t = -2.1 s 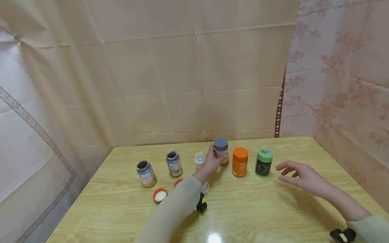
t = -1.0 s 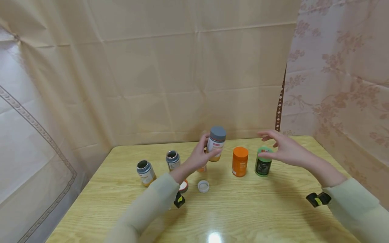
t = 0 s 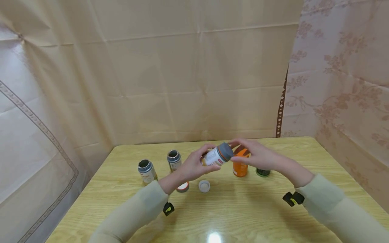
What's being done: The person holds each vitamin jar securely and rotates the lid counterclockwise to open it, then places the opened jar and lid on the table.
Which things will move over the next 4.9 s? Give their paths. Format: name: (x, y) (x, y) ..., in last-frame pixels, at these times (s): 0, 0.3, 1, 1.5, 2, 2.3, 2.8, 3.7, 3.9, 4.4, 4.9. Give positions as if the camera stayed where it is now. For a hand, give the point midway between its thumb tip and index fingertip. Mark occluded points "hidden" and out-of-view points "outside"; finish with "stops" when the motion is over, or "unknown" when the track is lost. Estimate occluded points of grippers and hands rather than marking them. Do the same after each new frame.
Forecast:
gray vitamin jar with white and yellow label: (213, 157) (214, 160) (212, 163) (211, 164) stops
gray lid with orange inner rim: (226, 152) (227, 155) (227, 157) (226, 159) stops
left hand: (220, 157) (221, 160) (220, 164) (218, 165) stops
right hand: (229, 151) (226, 155) (225, 160) (224, 161) (226, 155) (226, 159) stops

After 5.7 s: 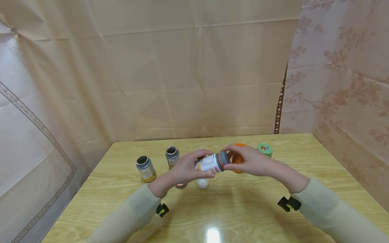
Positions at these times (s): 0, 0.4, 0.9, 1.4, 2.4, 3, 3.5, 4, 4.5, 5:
gray lid with orange inner rim: (224, 160) (222, 159) (222, 158) (222, 158) (223, 160) (223, 159) (225, 160) (227, 158) (232, 158) (240, 160)
right hand: (223, 160) (222, 159) (221, 155) (220, 158) (221, 155) (221, 160) (223, 161) (225, 159) (229, 159) (236, 160)

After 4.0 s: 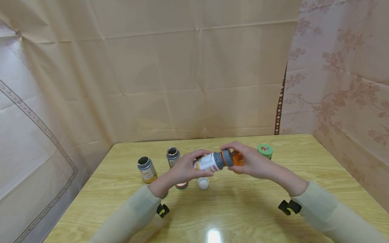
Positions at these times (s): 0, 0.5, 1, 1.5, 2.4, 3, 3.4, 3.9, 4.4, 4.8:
gray vitamin jar with white and yellow label: (208, 163) (209, 162) (208, 160) (210, 158) (219, 157) (220, 161) stops
gray lid with orange inner rim: (227, 158) (232, 158) (240, 160) (242, 169) (231, 180) (228, 188) stops
left hand: (214, 164) (212, 163) (210, 161) (213, 157) (222, 154) (222, 158) (221, 158) (218, 156) (211, 158) (206, 163)
right hand: (226, 160) (229, 159) (236, 161) (239, 170) (230, 180) (228, 188) (228, 189) (231, 182) (240, 169) (248, 161)

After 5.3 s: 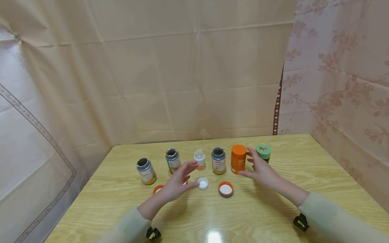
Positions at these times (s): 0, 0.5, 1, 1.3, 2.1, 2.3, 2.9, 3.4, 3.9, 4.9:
orange vitamin jar: (238, 163) (236, 163) (236, 163) (236, 163) (245, 158) (246, 157) (245, 158) (245, 161) stops
orange lid: (239, 151) (237, 151) (236, 150) (236, 150) (243, 144) (241, 143) (232, 149) (229, 156) stops
right hand: (244, 159) (239, 157) (237, 157) (238, 157) (244, 151) (244, 150) (239, 156) (237, 160) stops

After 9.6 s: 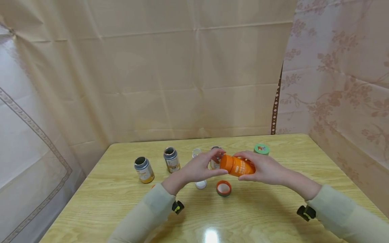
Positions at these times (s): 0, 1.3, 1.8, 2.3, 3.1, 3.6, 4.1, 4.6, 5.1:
orange lid: (226, 163) (227, 164) (226, 165) (226, 164) (226, 165) (226, 163) (221, 160) (216, 162) (212, 168)
left hand: (228, 163) (228, 162) (228, 165) (229, 164) (228, 166) (229, 163) (224, 162) (219, 164) (214, 168)
right hand: (236, 168) (237, 168) (237, 168) (237, 169) (236, 168) (237, 168) (239, 166) (241, 162) (237, 161)

